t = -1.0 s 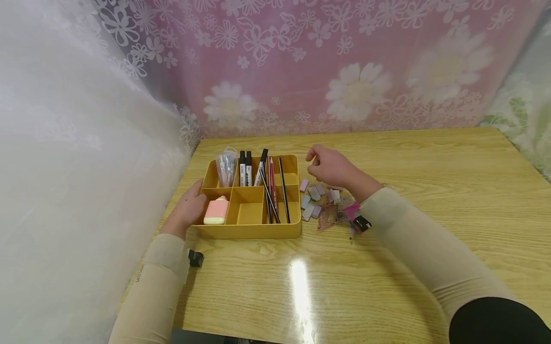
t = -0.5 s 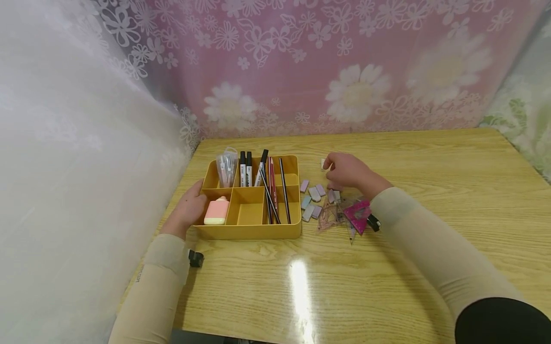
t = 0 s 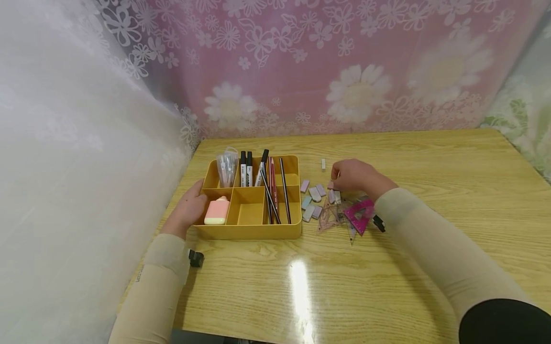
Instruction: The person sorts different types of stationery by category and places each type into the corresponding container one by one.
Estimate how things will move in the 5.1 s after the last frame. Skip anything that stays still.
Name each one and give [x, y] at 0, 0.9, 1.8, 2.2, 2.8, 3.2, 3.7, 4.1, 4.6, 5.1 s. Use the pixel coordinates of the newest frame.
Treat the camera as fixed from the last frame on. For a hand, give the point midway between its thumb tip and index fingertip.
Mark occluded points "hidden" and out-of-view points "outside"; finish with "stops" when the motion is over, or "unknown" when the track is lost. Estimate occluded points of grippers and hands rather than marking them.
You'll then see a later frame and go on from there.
small pink eraser: [331, 185] [326, 178] [286, 161] [283, 169] [278, 180] stops
small white eraser: [324, 164] [324, 164] hidden hidden hidden hidden [323, 168] [324, 168] [315, 162] [297, 158]
right hand: [337, 184] [333, 178] [294, 165] [292, 164] [307, 158] [321, 159] [328, 168] [334, 170] [319, 162] [300, 158]

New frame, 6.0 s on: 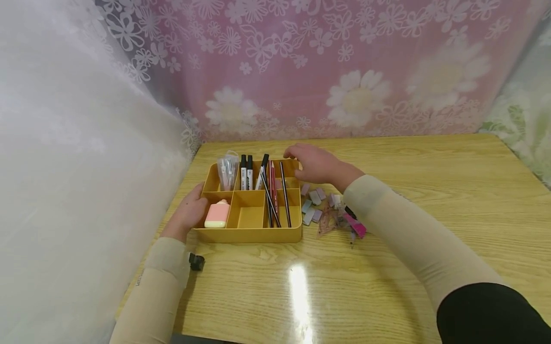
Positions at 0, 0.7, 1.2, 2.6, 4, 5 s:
lilac rectangular eraser: [305, 189] [305, 189] [304, 189] [306, 168] hidden [295, 182]
right hand: [295, 166] [308, 172] [307, 186] [310, 170] [291, 160] [313, 170]

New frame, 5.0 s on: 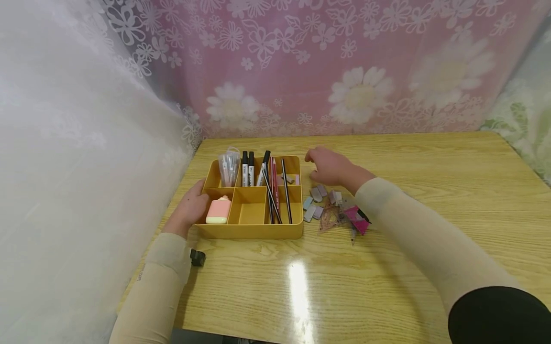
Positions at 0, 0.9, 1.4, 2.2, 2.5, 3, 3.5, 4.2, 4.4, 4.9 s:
lilac rectangular eraser: [323, 190] [322, 189] [320, 189] [316, 169] [307, 161] [291, 158] hidden hidden hidden hidden
right hand: [314, 167] [323, 189] [324, 191] [318, 170] [311, 162] [293, 157] [295, 160] [306, 162] [310, 164] [327, 179]

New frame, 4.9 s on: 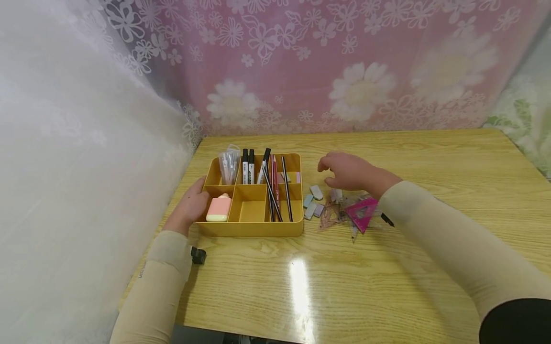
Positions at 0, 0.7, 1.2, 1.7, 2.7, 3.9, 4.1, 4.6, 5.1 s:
pale purple eraser: [333, 194] [333, 193] [331, 188] [324, 174] [297, 160] hidden hidden hidden hidden
right hand: [328, 177] [338, 196] [336, 189] [329, 177] [302, 163] [305, 160] [308, 162] [317, 175] [319, 189]

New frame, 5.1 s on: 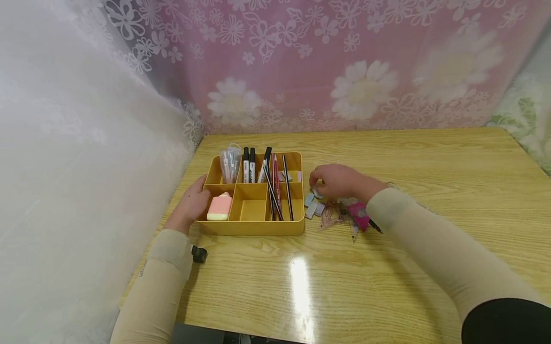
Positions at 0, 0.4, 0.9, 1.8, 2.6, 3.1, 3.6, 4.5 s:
pale grey oval eraser: [317, 192] [317, 193] [317, 191] [315, 189] [307, 163] [299, 155] [295, 156] [294, 174]
right hand: [320, 188] [322, 193] [322, 195] [319, 190] [311, 165] [302, 157] stops

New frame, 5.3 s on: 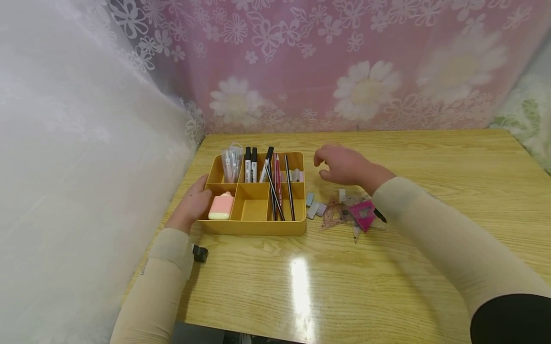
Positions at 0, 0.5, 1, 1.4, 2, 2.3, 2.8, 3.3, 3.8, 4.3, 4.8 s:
light blue eraser: [310, 199] [310, 199] [308, 199] [309, 198] [310, 196] [313, 184] [305, 170] [296, 165] [294, 176] stops
right hand: [324, 171] [319, 196] [316, 201] [316, 200] [319, 193] [320, 183] [312, 170] [305, 171] [306, 171] [312, 174] [315, 192]

